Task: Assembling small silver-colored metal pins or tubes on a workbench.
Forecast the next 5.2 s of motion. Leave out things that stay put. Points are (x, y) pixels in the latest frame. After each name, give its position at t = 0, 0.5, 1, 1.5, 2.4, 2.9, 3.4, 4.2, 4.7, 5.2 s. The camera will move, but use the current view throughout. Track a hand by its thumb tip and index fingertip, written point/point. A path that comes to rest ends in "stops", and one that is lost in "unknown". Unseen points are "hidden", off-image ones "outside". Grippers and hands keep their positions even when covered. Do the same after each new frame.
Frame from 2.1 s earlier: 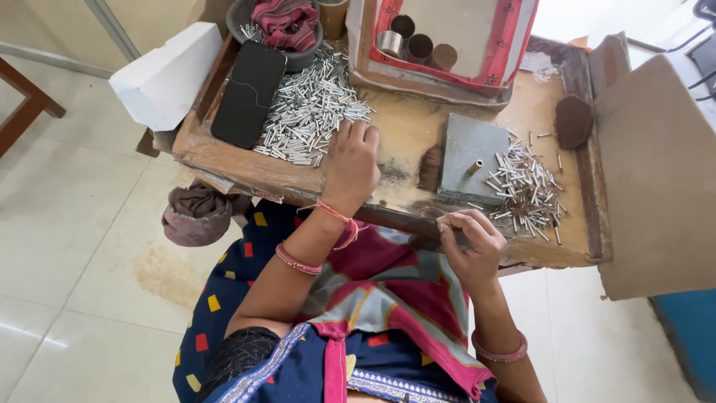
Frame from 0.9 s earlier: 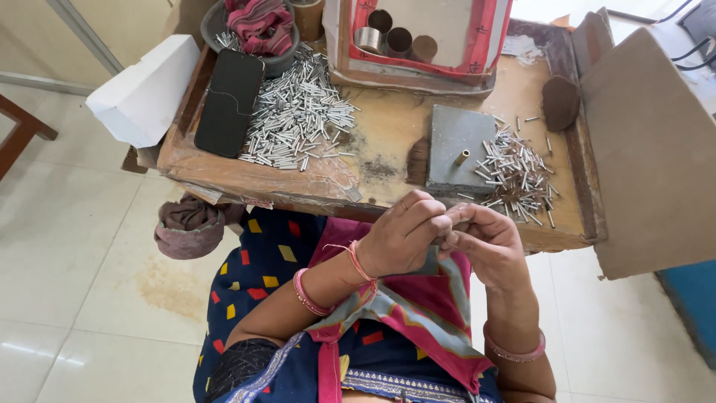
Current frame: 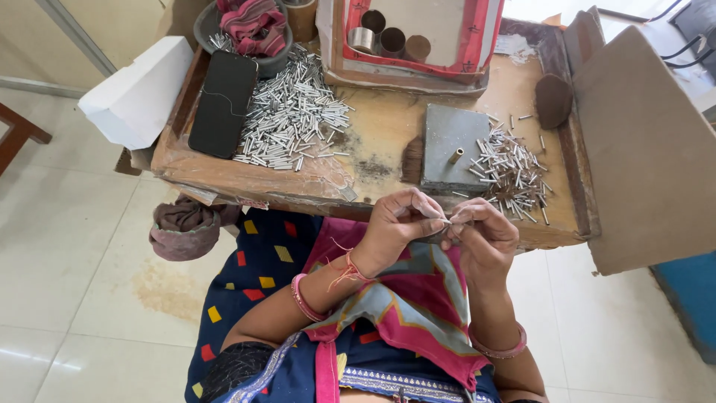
small silver metal pin: (445, 222) (441, 219) (451, 228) (455, 229) (460, 232) (443, 218) (451, 238) hidden hidden hidden
left hand: (440, 225)/(431, 219) (436, 225)/(428, 220) (441, 227)/(435, 227) (448, 232)/(440, 227) (455, 234)/(444, 233) (435, 215)/(426, 221) (450, 244)/(437, 242) (436, 222)/(423, 230) (395, 178)/(383, 183) (378, 172)/(368, 172)
right hand: (462, 227)/(460, 218) (445, 224)/(447, 215) (456, 231)/(460, 219) (459, 232)/(465, 221) (458, 237)/(465, 226) (447, 229)/(450, 213) (456, 246)/(455, 241) (443, 233)/(447, 223) (482, 208)/(478, 205) (446, 219)/(441, 216)

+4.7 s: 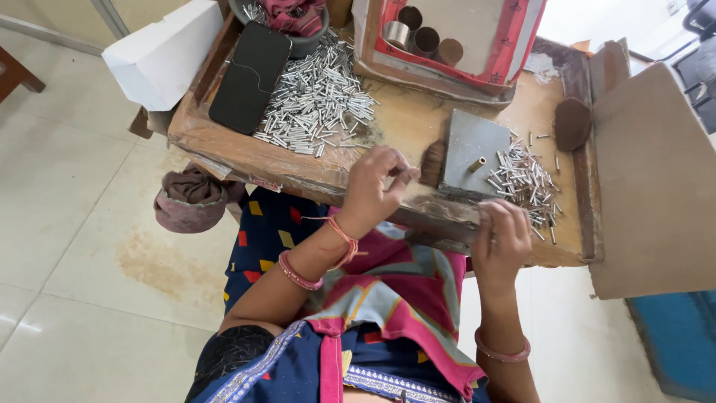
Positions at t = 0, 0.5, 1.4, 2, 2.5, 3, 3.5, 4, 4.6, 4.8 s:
left hand: (416, 172)/(403, 175) (399, 164)/(389, 163) (426, 186)/(436, 145) (416, 115)/(427, 123) (421, 168)/(422, 159) (434, 204)/(444, 177) (447, 200)/(444, 198) (402, 173)/(407, 168) (426, 194)/(432, 189) (448, 215)/(454, 209)
right hand: (499, 212)/(494, 208) (461, 219)/(457, 215) (519, 174)/(524, 177) (426, 164)/(428, 154) (430, 168)/(431, 161) (460, 194)/(458, 190) (441, 223)/(445, 204) (451, 218)/(454, 213) (448, 221)/(451, 216) (471, 219)/(467, 217)

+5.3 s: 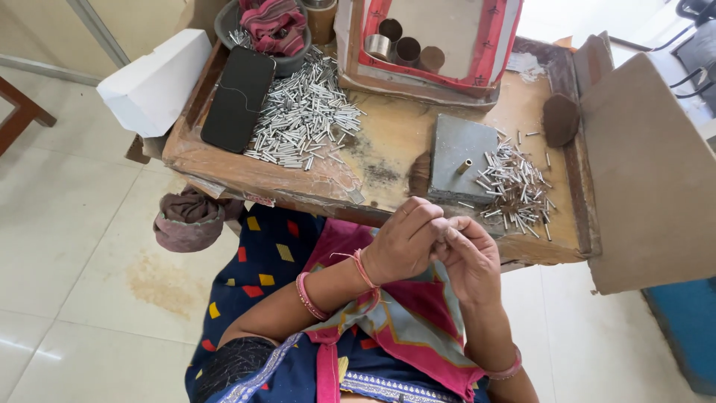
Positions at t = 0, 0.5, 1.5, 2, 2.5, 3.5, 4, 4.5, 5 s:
small silver metal pin: hidden (459, 232) (462, 245) (466, 252) (467, 255) (458, 250) (458, 249) (450, 236) (433, 218)
left hand: (441, 241)/(445, 220) (448, 236)/(450, 232) (452, 243)/(446, 239) (456, 251)/(453, 247) (454, 248)/(448, 252) (455, 255)/(443, 252) (454, 248)/(439, 251) (449, 244)/(435, 241) (433, 226)/(420, 228)
right hand: (461, 229)/(456, 226) (469, 244)/(468, 236) (463, 249)/(471, 241) (467, 256)/(478, 248) (467, 257)/(478, 247) (456, 254)/(463, 246) (457, 252)/(461, 247) (455, 244)/(456, 237) (433, 250)/(448, 218)

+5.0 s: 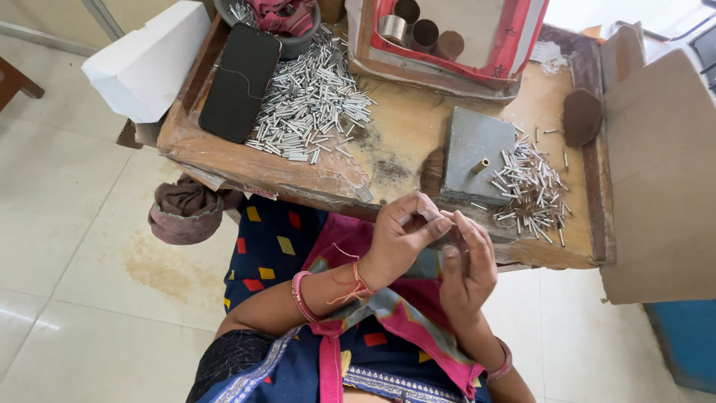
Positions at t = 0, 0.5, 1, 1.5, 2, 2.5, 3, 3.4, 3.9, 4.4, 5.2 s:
small silver metal pin: (446, 214) (460, 232) hidden hidden hidden hidden hidden hidden hidden hidden hidden
left hand: (445, 221)/(431, 223) (458, 242)/(445, 241) (442, 205)/(429, 207) (428, 164)/(424, 159) (446, 161)/(441, 157) (433, 165)/(431, 161) (423, 185)/(424, 175) (423, 188)/(426, 171) (423, 187)/(424, 184) (435, 236)/(454, 219) (447, 237)/(446, 234)
right hand: (445, 247)/(463, 215) (465, 248)/(461, 238) (495, 225)/(495, 222) (455, 221)/(455, 218) (462, 199)/(468, 194) (433, 189)/(434, 181) (437, 186)/(438, 181) (441, 213)/(444, 208) (432, 226)/(432, 218) (457, 230)/(456, 219) (446, 249)/(461, 235)

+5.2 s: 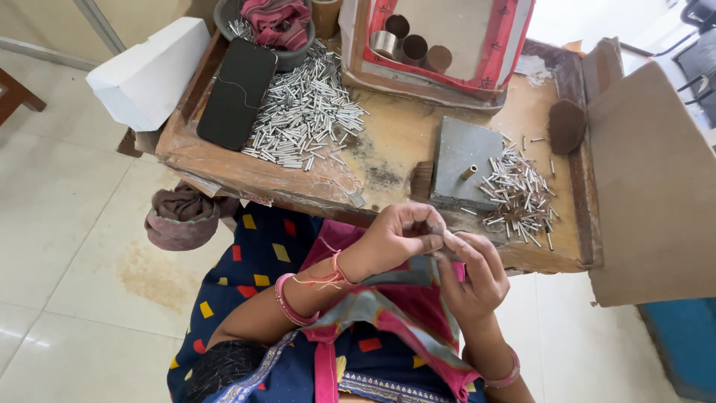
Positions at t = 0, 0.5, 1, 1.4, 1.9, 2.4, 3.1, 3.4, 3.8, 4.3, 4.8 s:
left hand: (440, 239)/(439, 236) (439, 247)/(437, 246) (438, 248)/(435, 242) (449, 243)/(445, 240) (455, 246)/(463, 233) (452, 238)/(449, 237) (354, 145)/(347, 132) (344, 150)/(346, 140) (399, 188)/(405, 184) (446, 234)/(455, 224) (453, 257)/(466, 236)
right hand: (439, 250)/(453, 236) (456, 246)/(458, 239) (437, 248)/(443, 243) (448, 253)/(446, 248) (466, 249)/(461, 243) (453, 255)/(468, 238) (473, 223)/(473, 219) (467, 222)/(470, 220) (464, 221)/(465, 218) (466, 235)/(462, 231) (466, 258)/(461, 243)

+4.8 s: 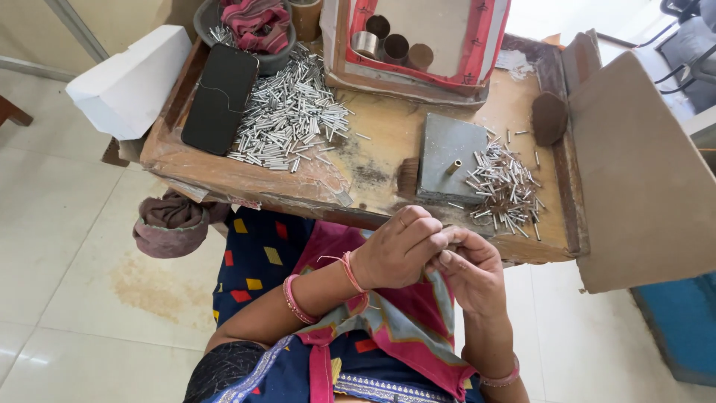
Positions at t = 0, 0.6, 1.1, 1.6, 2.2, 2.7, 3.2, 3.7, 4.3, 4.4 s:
small silver metal pin: hidden (446, 242) (450, 244) (449, 238) (457, 238) (450, 237) (433, 232) (374, 190) (398, 216) (406, 217)
left hand: (438, 253)/(449, 231) (437, 242)/(430, 236) (443, 246)/(437, 242) (444, 241)/(437, 236) (448, 237)/(440, 236) (442, 235)/(433, 233) (433, 232)/(417, 237) (368, 191)/(360, 194) (390, 212)/(380, 215) (398, 217)/(389, 220)
right hand: (453, 253)/(447, 238) (460, 251)/(462, 245) (461, 249)/(464, 244) (455, 247)/(458, 237) (466, 249)/(470, 232) (458, 243)/(457, 232) (435, 239)/(438, 230) (402, 208)/(402, 200) (407, 218)/(408, 200) (413, 221)/(414, 208)

